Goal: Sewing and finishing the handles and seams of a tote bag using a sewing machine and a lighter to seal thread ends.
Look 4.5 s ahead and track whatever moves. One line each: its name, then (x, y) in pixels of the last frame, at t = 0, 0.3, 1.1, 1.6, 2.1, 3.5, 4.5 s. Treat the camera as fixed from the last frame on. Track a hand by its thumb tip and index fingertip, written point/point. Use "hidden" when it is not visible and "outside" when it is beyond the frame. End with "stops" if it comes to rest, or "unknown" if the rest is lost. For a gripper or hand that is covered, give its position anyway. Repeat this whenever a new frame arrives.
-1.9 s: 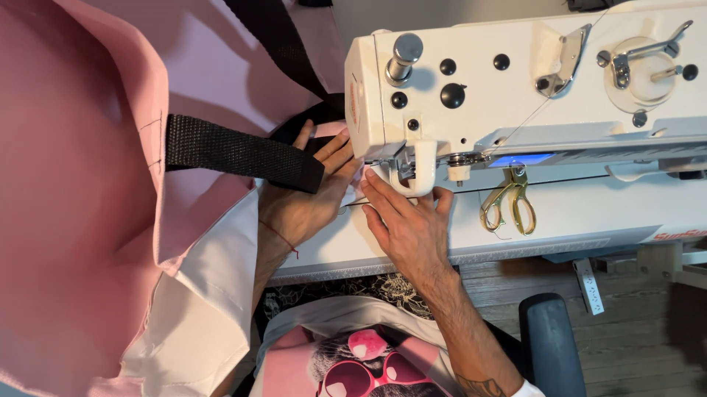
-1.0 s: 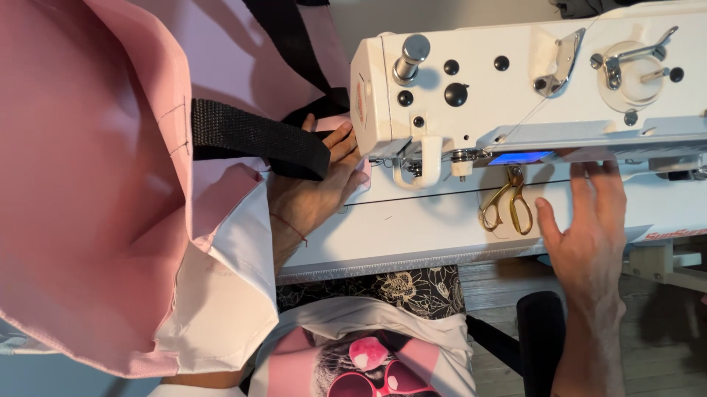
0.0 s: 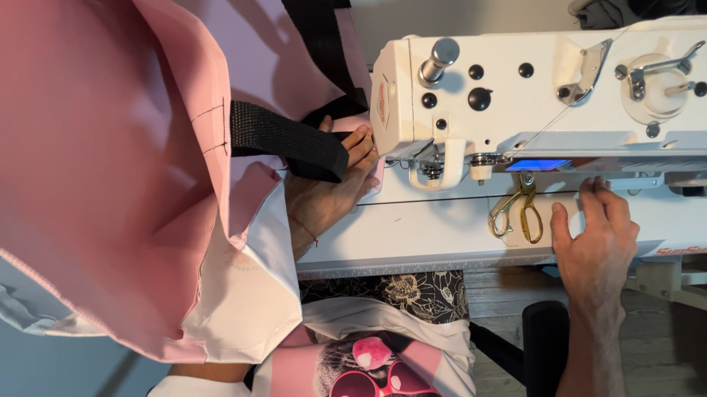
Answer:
pink and blue tote bag with black handles: (188, 176) (189, 176) (200, 182) (195, 187) (200, 189) (200, 188) (203, 179)
left hand: (372, 180)/(372, 149) (374, 182)/(373, 152) (351, 183)/(350, 158) (376, 189)/(377, 157) (378, 195)/(379, 162) (381, 199)/(380, 165) (378, 185)/(376, 152)
right hand: (556, 210)/(582, 191) (556, 210)/(584, 190) (561, 210)/(590, 187) (562, 211)/(589, 190) (563, 212)/(590, 190) (566, 218)/(628, 190) (566, 220)/(625, 190)

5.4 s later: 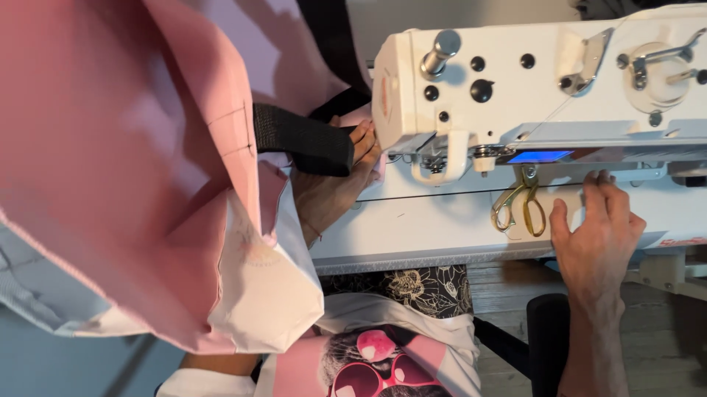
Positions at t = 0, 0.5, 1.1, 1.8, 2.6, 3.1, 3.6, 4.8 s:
pink and blue tote bag with black handles: (208, 171) (205, 177) (211, 177) (215, 181) (221, 177) (223, 173) (223, 167) (218, 156)
left hand: (375, 177)/(375, 147) (373, 179)/(373, 150) (366, 180)/(377, 153) (372, 187)/(380, 158) (371, 184)/(382, 162) (369, 180)/(374, 160) (375, 168)/(377, 155) (371, 158)/(372, 150)
right hand: (557, 208)/(586, 184) (554, 205)/(587, 181) (556, 204)/(590, 179) (557, 201)/(591, 177) (556, 196)/(590, 171) (560, 200)/(624, 170) (558, 201)/(623, 171) (557, 207)/(610, 175)

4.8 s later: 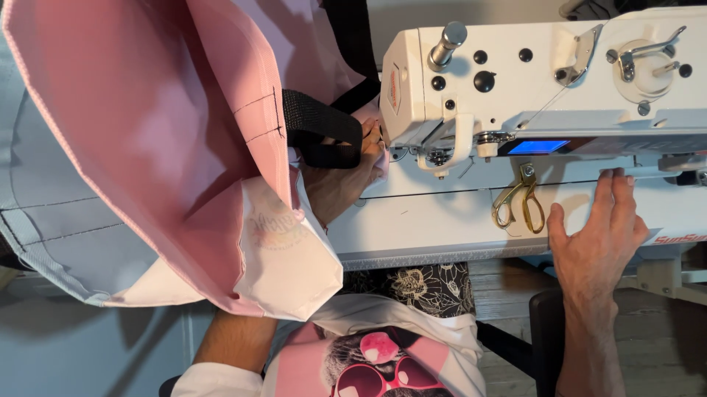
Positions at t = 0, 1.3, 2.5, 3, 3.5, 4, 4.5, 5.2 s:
pink and blue tote bag with black handles: (223, 152) (228, 146) (231, 137) (213, 163) (199, 164) (199, 162) (196, 155) (186, 141)
left hand: (373, 157)/(374, 149) (374, 156)/(381, 135) (379, 179)/(374, 151) (384, 181)/(382, 154) (376, 153)/(381, 133) (375, 153)/(377, 132) (364, 142)/(369, 129) (389, 135)/(382, 122)

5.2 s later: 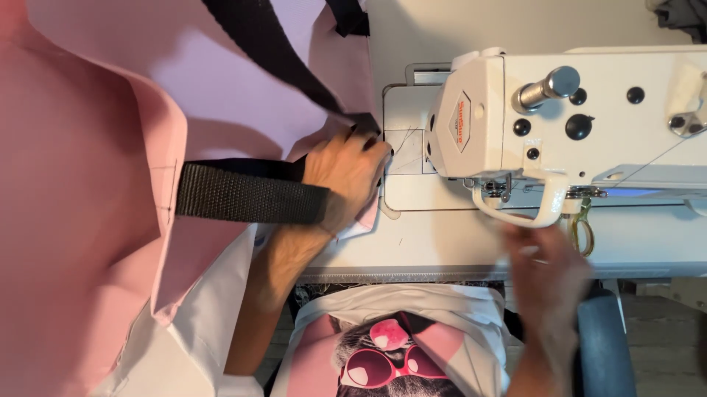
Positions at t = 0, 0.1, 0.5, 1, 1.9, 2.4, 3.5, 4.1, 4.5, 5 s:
pink and blue tote bag with black handles: (160, 182) (156, 183) (148, 177) (160, 184) (154, 187) (165, 192) (89, 176) (44, 182) (104, 174) (236, 166)
gold-handled scissors: (579, 221) (569, 222) (555, 232) (443, 230) (424, 268) (390, 240) (544, 205) stops
left hand: (384, 167)/(377, 151) (384, 164)/(374, 153) (379, 154)/(368, 153) (393, 152)/(383, 144) (387, 163)/(380, 163) (357, 257)/(360, 238) (191, 238)/(164, 256) (181, 246)/(130, 189) (319, 368)/(269, 266) (100, 300)/(99, 301)
right hand: (504, 230)/(508, 217) (543, 236)/(555, 225) (556, 265)/(588, 238) (447, 272)/(463, 222) (431, 299)/(416, 281) (400, 261)/(382, 271) (292, 246)/(310, 206) (253, 205)/(241, 198) (323, 234)/(371, 163) (328, 272)/(311, 230)

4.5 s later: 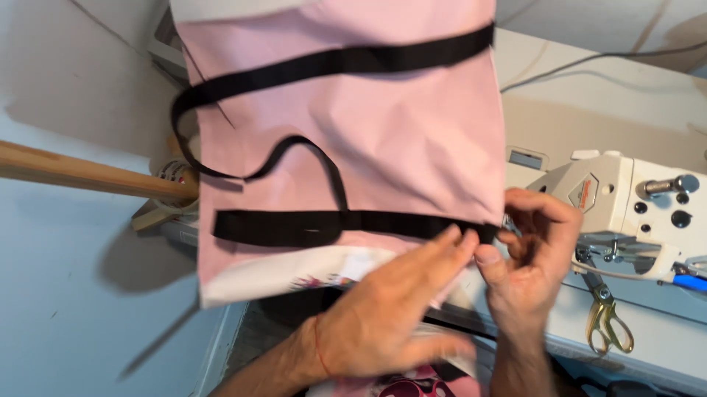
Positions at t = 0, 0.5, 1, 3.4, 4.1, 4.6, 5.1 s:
pink and blue tote bag with black handles: (348, 149) (369, 179) (358, 171) outside outside outside outside
left hand: (457, 336)/(458, 243) (226, 242)/(214, 245) (242, 256)/(285, 249) outside outside outside outside
right hand: (476, 242)/(526, 205) (470, 271)/(492, 231) (299, 215)/(289, 196) outside outside outside outside

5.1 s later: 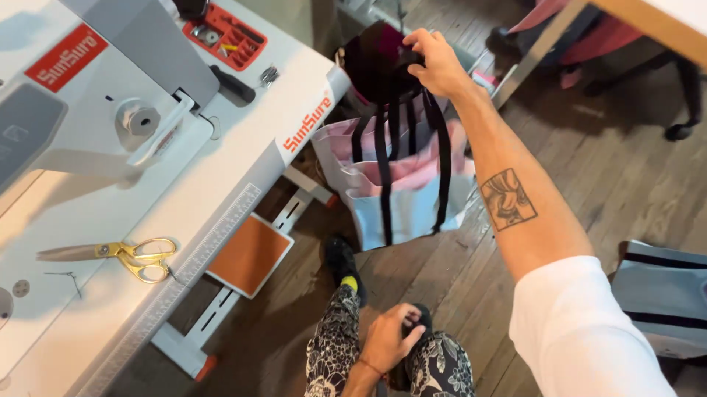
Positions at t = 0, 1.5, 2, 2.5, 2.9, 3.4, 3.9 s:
pink and blue tote bag with black handles: (407, 196) (419, 206) (417, 219) (402, 226) (382, 206) (388, 202) (376, 204)
left hand: (423, 330)/(416, 316) (389, 221)/(399, 212) (381, 207)/(395, 194) (384, 230)/(375, 204) (346, 196)/(338, 182) (351, 199)/(336, 179) (345, 209)/(335, 184)
right hand: (412, 77)/(408, 51) (451, 149)/(448, 146) (586, 280)/(594, 283) outside outside outside outside

